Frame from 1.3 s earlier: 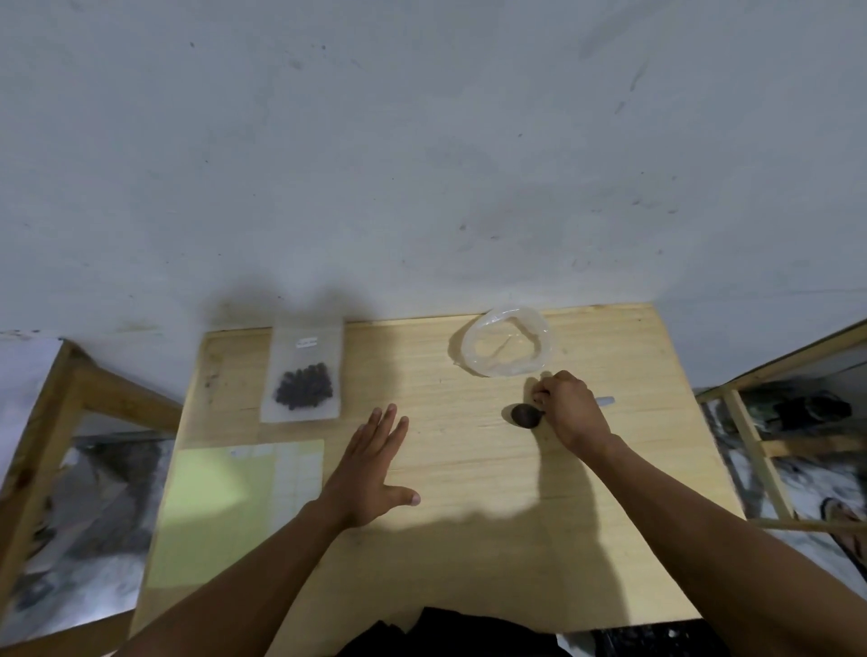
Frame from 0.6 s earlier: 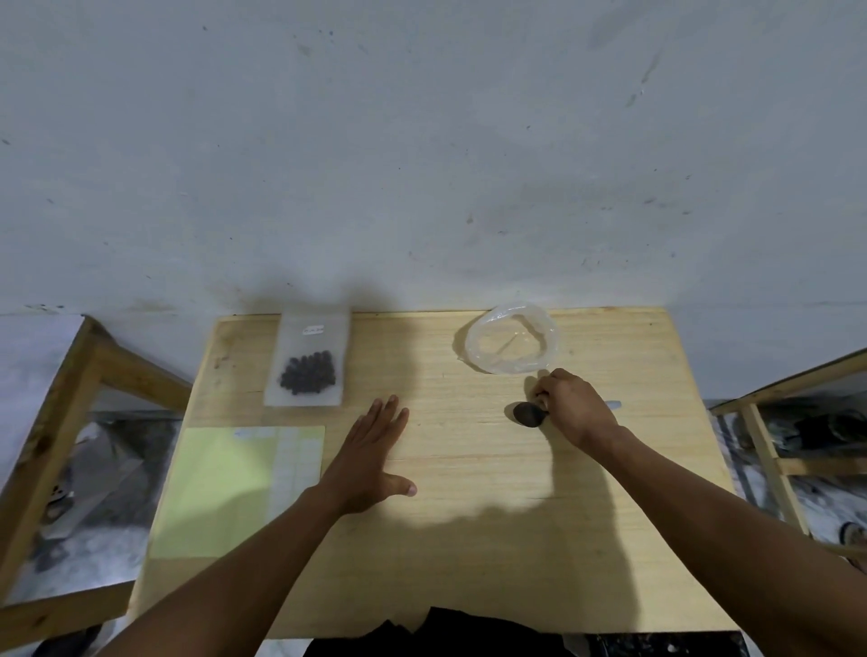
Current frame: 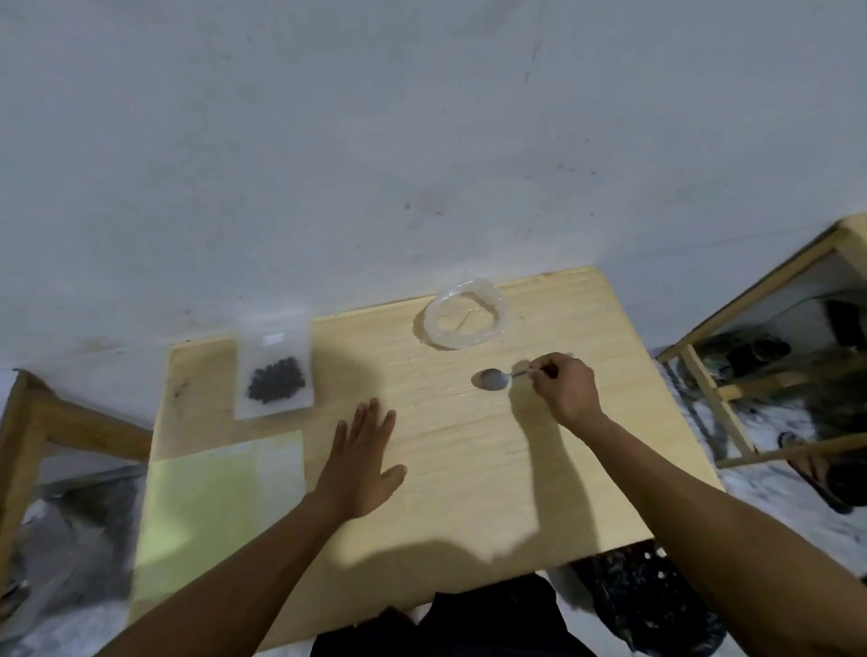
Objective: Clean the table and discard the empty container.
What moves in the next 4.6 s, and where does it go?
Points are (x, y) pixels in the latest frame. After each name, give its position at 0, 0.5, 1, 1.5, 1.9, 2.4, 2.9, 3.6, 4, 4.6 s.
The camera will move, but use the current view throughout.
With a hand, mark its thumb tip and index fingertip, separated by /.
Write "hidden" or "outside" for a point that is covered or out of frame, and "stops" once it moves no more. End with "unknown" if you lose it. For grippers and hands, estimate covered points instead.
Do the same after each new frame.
clear plastic container: (465, 314) (465, 314) (465, 314) (465, 314) (465, 314) (465, 314) (481, 318) (724, 398) (771, 573) (641, 568)
small pale scrap: (569, 356) (717, 575) hidden hidden hidden hidden hidden hidden hidden hidden
left hand: (405, 462)/(388, 406) (521, 522)/(527, 465) (604, 490)/(597, 430) (601, 487)/(594, 426) (551, 478)/(541, 421) (494, 466)/(453, 398) (491, 466)/(454, 397) (544, 479)/(544, 439) (624, 500)/(605, 436) (612, 501)/(604, 438)
right hand: (539, 375)/(532, 375) (696, 567)/(686, 580) (755, 618)/(748, 611) (754, 519)/(781, 518) (643, 397)/(647, 373) (493, 309)/(506, 288) (529, 319)/(522, 315) (791, 447)/(790, 439) (827, 634)/(828, 644) (752, 593)/(779, 615)

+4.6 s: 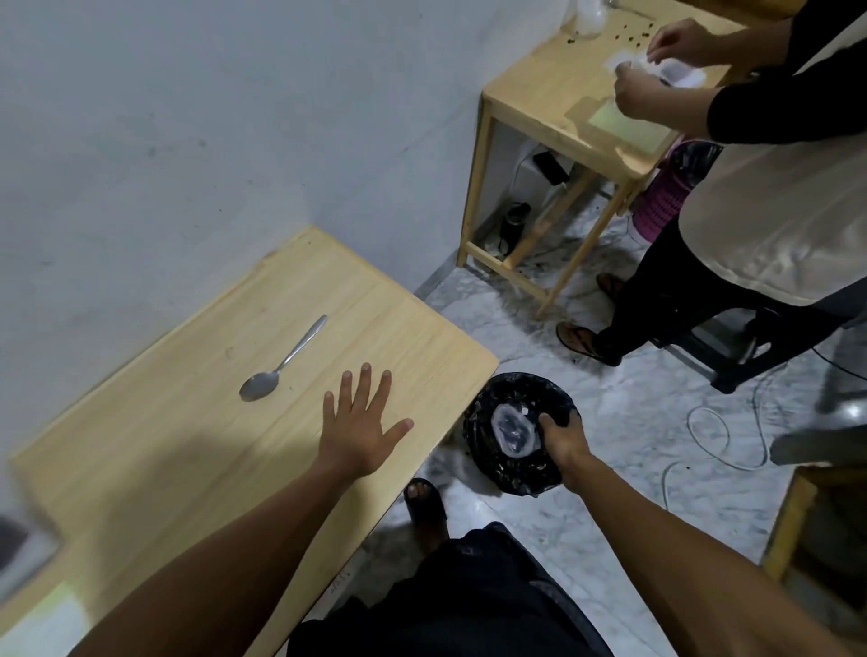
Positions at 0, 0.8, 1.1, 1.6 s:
metal spoon: (282, 364) (282, 364) (283, 365) (274, 310)
left hand: (408, 418)/(383, 371) (276, 463)/(250, 429) (231, 460)/(179, 449) (239, 460)/(176, 449)
right hand: (539, 409)/(568, 409) (305, 369)/(293, 355) (290, 360)/(282, 359) (275, 310)/(275, 317)

